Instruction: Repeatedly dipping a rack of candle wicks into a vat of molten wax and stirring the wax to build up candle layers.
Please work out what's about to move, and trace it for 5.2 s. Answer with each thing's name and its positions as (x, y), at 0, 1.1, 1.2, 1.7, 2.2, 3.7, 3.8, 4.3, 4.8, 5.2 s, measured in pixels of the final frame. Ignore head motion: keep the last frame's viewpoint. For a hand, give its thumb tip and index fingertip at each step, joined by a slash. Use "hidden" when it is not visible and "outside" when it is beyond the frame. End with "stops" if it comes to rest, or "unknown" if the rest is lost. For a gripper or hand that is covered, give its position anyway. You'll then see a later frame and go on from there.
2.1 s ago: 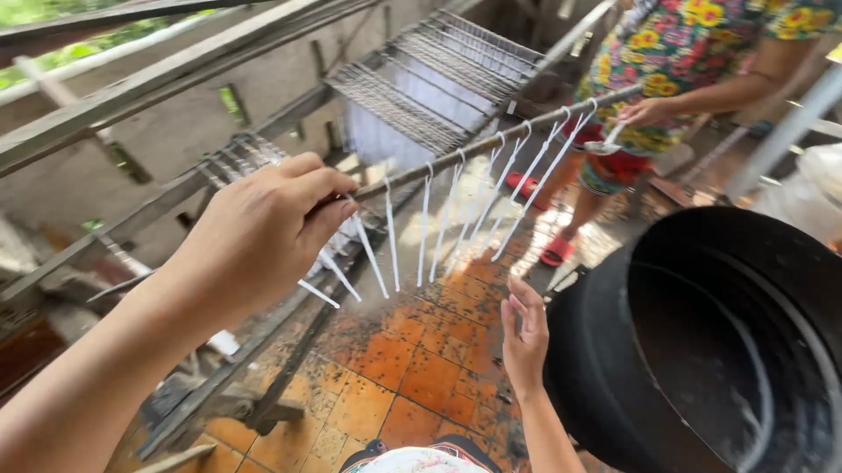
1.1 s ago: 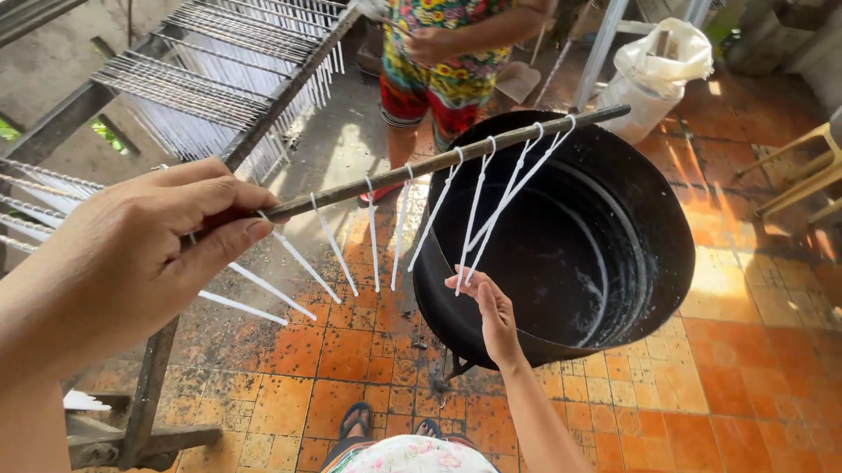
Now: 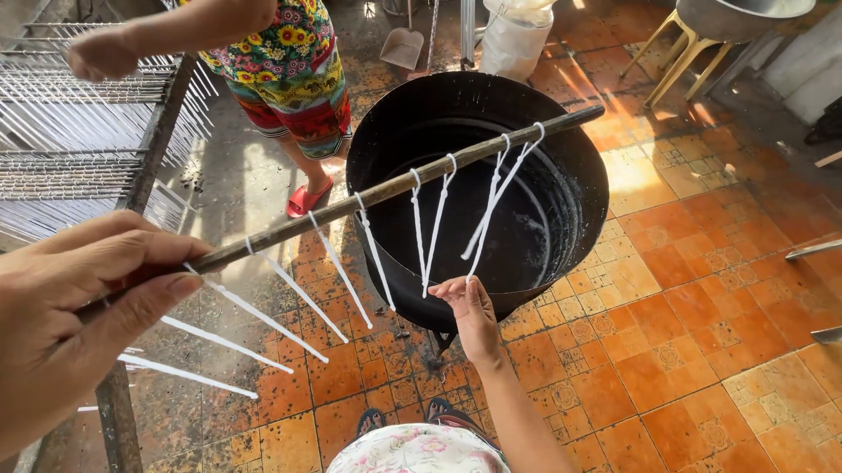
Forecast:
wooden rod with hanging white candle wicks: (296, 236) (305, 238) (310, 243) (321, 244) (290, 275) (259, 287) (266, 287) (342, 281) (485, 251) (569, 213)
left hand: (192, 278)/(207, 258) (191, 277)/(209, 259) (203, 284)/(215, 256) (210, 292)/(224, 253) (220, 294)/(247, 270) (234, 297)/(254, 285) (242, 295)/(262, 285) (319, 295)/(334, 273) (509, 252)/(490, 256) (577, 212)/(557, 228)
right hand: (472, 284)/(449, 294) (477, 287)/(471, 296) (474, 287)/(466, 298) (476, 294)/(464, 314) (492, 244)/(493, 200) (408, 297)/(401, 275) (404, 299)/(398, 275) (471, 299)/(468, 278) (596, 251)/(590, 226) (689, 208)/(701, 177)

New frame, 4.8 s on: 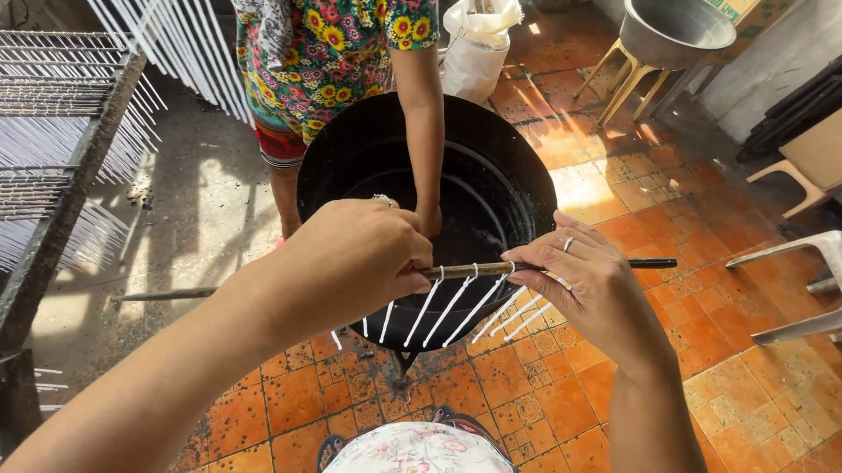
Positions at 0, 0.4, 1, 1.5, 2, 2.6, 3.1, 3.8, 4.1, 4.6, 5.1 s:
wooden rod with hanging white candle wicks: (401, 281) (487, 240) (458, 156) (427, 198) (432, 241) (404, 182) (407, 238) (407, 255) (412, 254) (422, 201) (454, 135)
left hand: (427, 282)/(408, 286) (495, 239)/(474, 256) (474, 156)/(459, 157) (433, 200)/(427, 201) (433, 241)/(431, 244) (400, 181)/(401, 185) (401, 249)/(402, 249) (409, 260)/(406, 259) (408, 260)/(409, 262) (426, 201)/(423, 198) (462, 136)/(457, 131)
right hand: (512, 280)/(505, 254) (600, 235)/(608, 204) (502, 258)/(499, 250) (478, 259)/(477, 258) (480, 254)/(480, 255) (483, 251)/(481, 252) (483, 257)/(482, 261) (494, 299)/(493, 299) (480, 263)/(479, 265) (489, 175)/(484, 161) (499, 128)/(491, 119)

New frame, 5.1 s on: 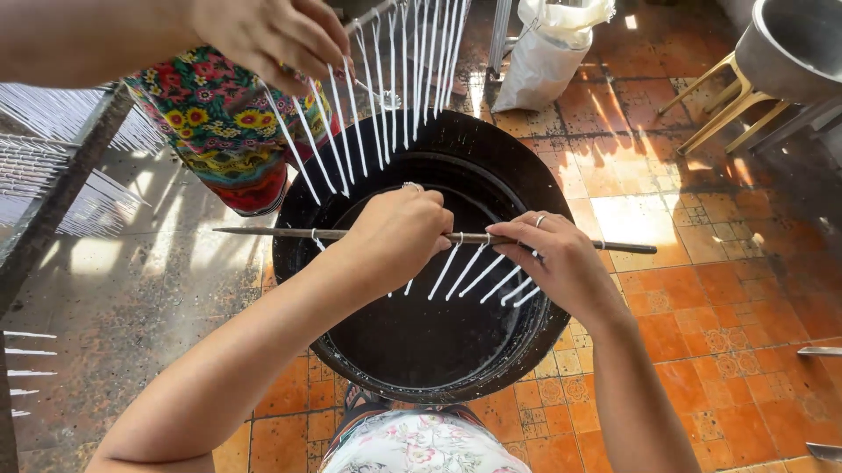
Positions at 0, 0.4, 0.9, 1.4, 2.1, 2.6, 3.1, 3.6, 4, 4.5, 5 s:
wooden rod with hanging white candle wicks: (434, 243) (430, 232) (428, 243) (431, 249) (433, 255) (447, 301) (439, 329) (409, 254) (402, 272) (409, 304) (411, 311)
left hand: (444, 245)/(442, 235) (458, 233)/(456, 220) (431, 239)/(429, 237) (439, 239)/(437, 241) (435, 250)/(432, 256) (441, 299)/(437, 305) (434, 329)/(430, 335) (397, 259)/(406, 259) (396, 282)/(406, 277) (398, 315)/(407, 313) (402, 322)/(412, 320)
right hand: (498, 247)/(489, 231) (495, 231)/(486, 220) (486, 240)/(478, 226) (486, 253)/(481, 233) (542, 304)/(532, 312) (455, 353)/(459, 361) (452, 356)/(456, 362) (448, 350)/(455, 359) (450, 342)/(457, 353) (454, 333)/(458, 352) (457, 338)/(462, 357)

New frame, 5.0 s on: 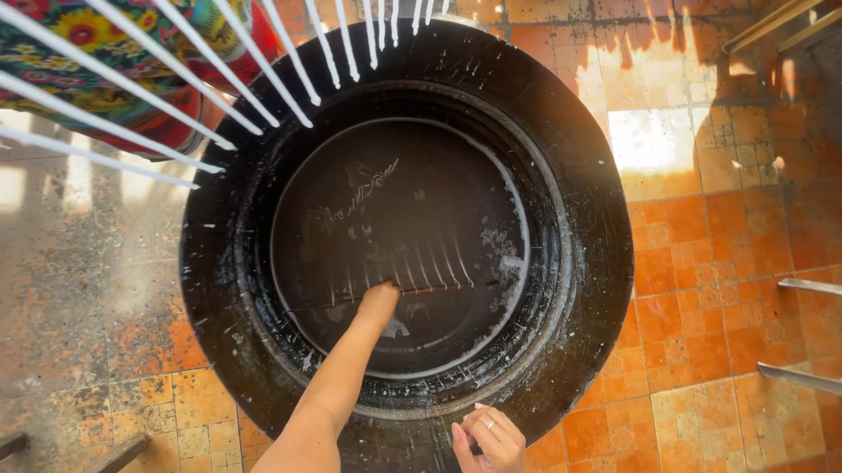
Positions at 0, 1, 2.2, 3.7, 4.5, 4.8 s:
wooden rod with hanging white candle wicks: (392, 289) (419, 409) (416, 460) (365, 212) (384, 246) (384, 243)
left hand: (382, 302)/(393, 299) (416, 387)/(409, 381) (374, 458)/(368, 418) (367, 219)/(370, 216) (373, 257)/(382, 248) (372, 253)/(381, 245)
right hand: (455, 422)/(460, 442) (497, 432)/(492, 419) outside/(526, 464) (455, 417)/(451, 397) (453, 407)/(456, 396) (459, 407)/(458, 401)

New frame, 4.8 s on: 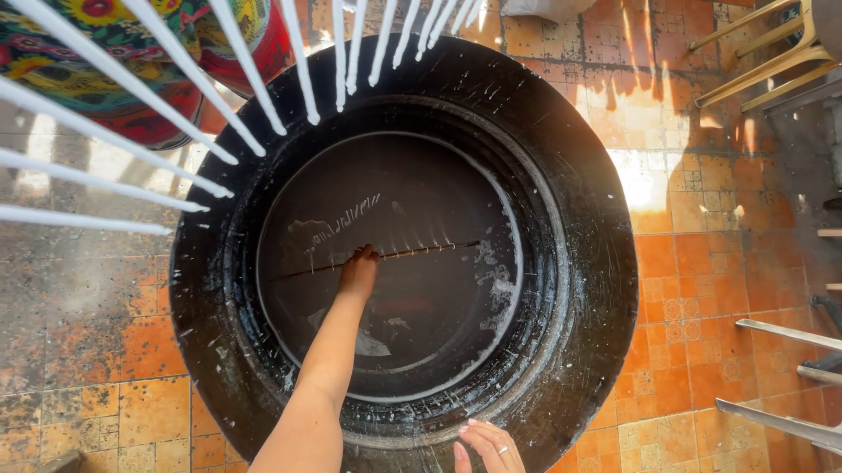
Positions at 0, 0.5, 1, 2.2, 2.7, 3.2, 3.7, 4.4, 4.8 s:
wooden rod with hanging white candle wicks: (378, 258) (380, 246) (447, 402) outside outside outside (432, 409) (379, 208) (372, 246)
left hand: (364, 267)/(374, 259) (358, 251)/(372, 258) (437, 362)/(432, 356) outside (423, 460)/(414, 456) (423, 453)/(416, 447) (413, 411)/(426, 419) (360, 215)/(378, 214) (362, 265)/(373, 252)
right hand: (460, 438)/(459, 430) (448, 455)/(448, 434) outside/(678, 450) outside outside outside outside/(548, 461) (510, 453)/(503, 416) (506, 438)/(495, 413)

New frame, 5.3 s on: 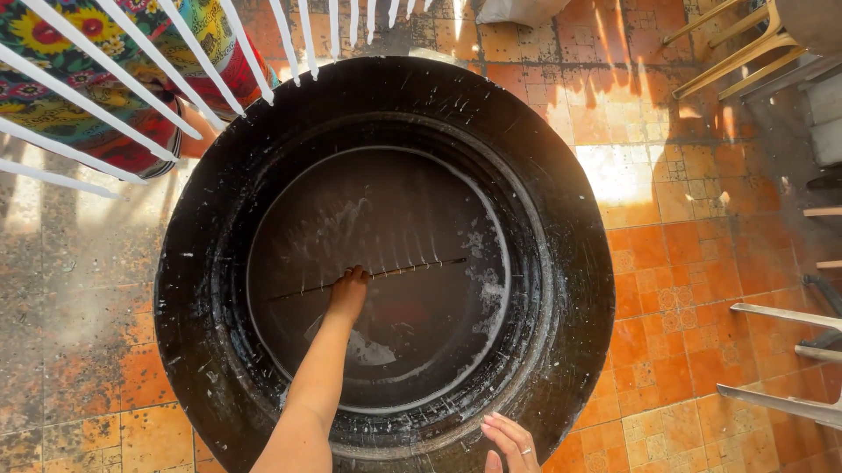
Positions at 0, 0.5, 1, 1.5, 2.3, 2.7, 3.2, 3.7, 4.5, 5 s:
wooden rod with hanging white candle wicks: (368, 275) (362, 269) (384, 290) (400, 465) outside outside outside outside outside outside
left hand: (355, 287)/(362, 276) (352, 287)/(363, 278) (374, 292)/(369, 290) (403, 413)/(391, 414) outside outside outside outside outside outside
right hand: (490, 448)/(482, 425) (494, 453)/(483, 436) (530, 438)/(533, 416) outside outside outside outside outside outside outside

